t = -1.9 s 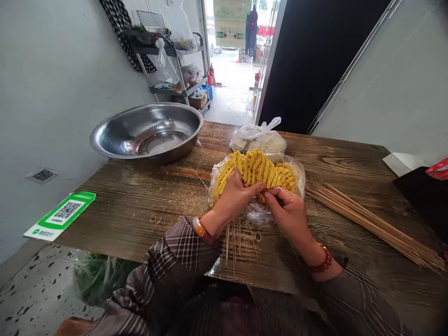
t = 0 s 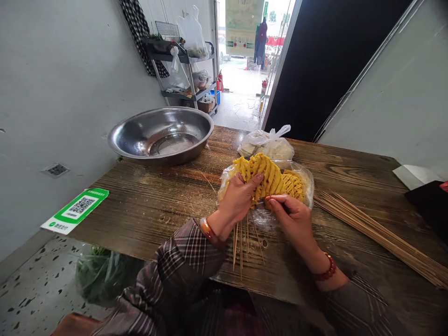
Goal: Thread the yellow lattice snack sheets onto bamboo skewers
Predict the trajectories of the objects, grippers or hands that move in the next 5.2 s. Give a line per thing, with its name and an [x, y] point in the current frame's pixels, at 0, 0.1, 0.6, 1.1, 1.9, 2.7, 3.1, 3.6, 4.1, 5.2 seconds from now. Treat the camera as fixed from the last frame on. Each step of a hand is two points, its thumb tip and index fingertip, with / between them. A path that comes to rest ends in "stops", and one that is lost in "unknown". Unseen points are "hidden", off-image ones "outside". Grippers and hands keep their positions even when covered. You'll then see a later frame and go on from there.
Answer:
left hand: [270, 175]/[266, 169] [271, 176]/[268, 171] [261, 170]/[256, 162] [264, 171]/[258, 161] [262, 170]/[257, 163] [257, 169]/[252, 163] [258, 170]/[253, 165] [259, 171]/[254, 166] [261, 171]/[255, 167] [254, 167]/[250, 165]

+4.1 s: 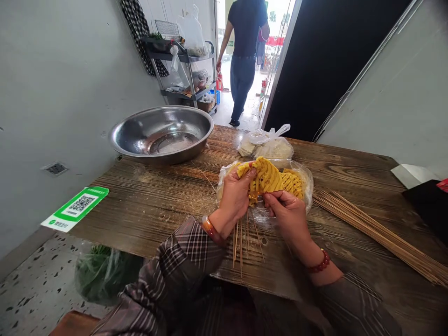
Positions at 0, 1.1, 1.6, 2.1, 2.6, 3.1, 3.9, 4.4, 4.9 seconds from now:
yellow lattice snack sheet: [263, 176] [254, 174] [259, 176] [284, 166] [252, 185] [250, 184] [253, 182] stops
bamboo skewer: hidden hidden hidden hidden hidden hidden [263, 227] [276, 221] [270, 219]
left hand: [261, 169]/[255, 166] [255, 165]/[250, 164] [259, 167]/[256, 166] [252, 164]/[249, 147] [238, 159]/[236, 162] [236, 154]/[236, 158] [247, 159]/[249, 156] [254, 176]/[258, 175] [250, 176]/[257, 169]
right hand: [265, 194]/[265, 201] [265, 202]/[259, 199] [266, 198]/[260, 197] [294, 188]/[289, 183] [277, 203]/[268, 201] [279, 202]/[271, 199] [257, 207]/[257, 217] [264, 198]/[261, 204] [262, 196]/[258, 201]

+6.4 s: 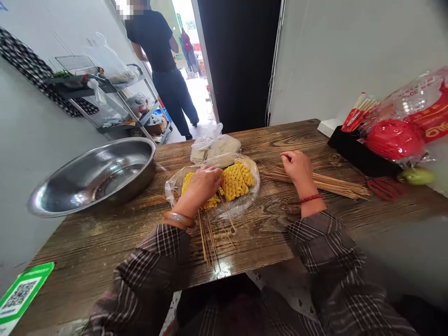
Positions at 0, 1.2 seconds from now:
left hand: [221, 178]/[224, 176] [230, 170]/[224, 165]
right hand: [284, 157]/[280, 156] [264, 168]/[262, 169]

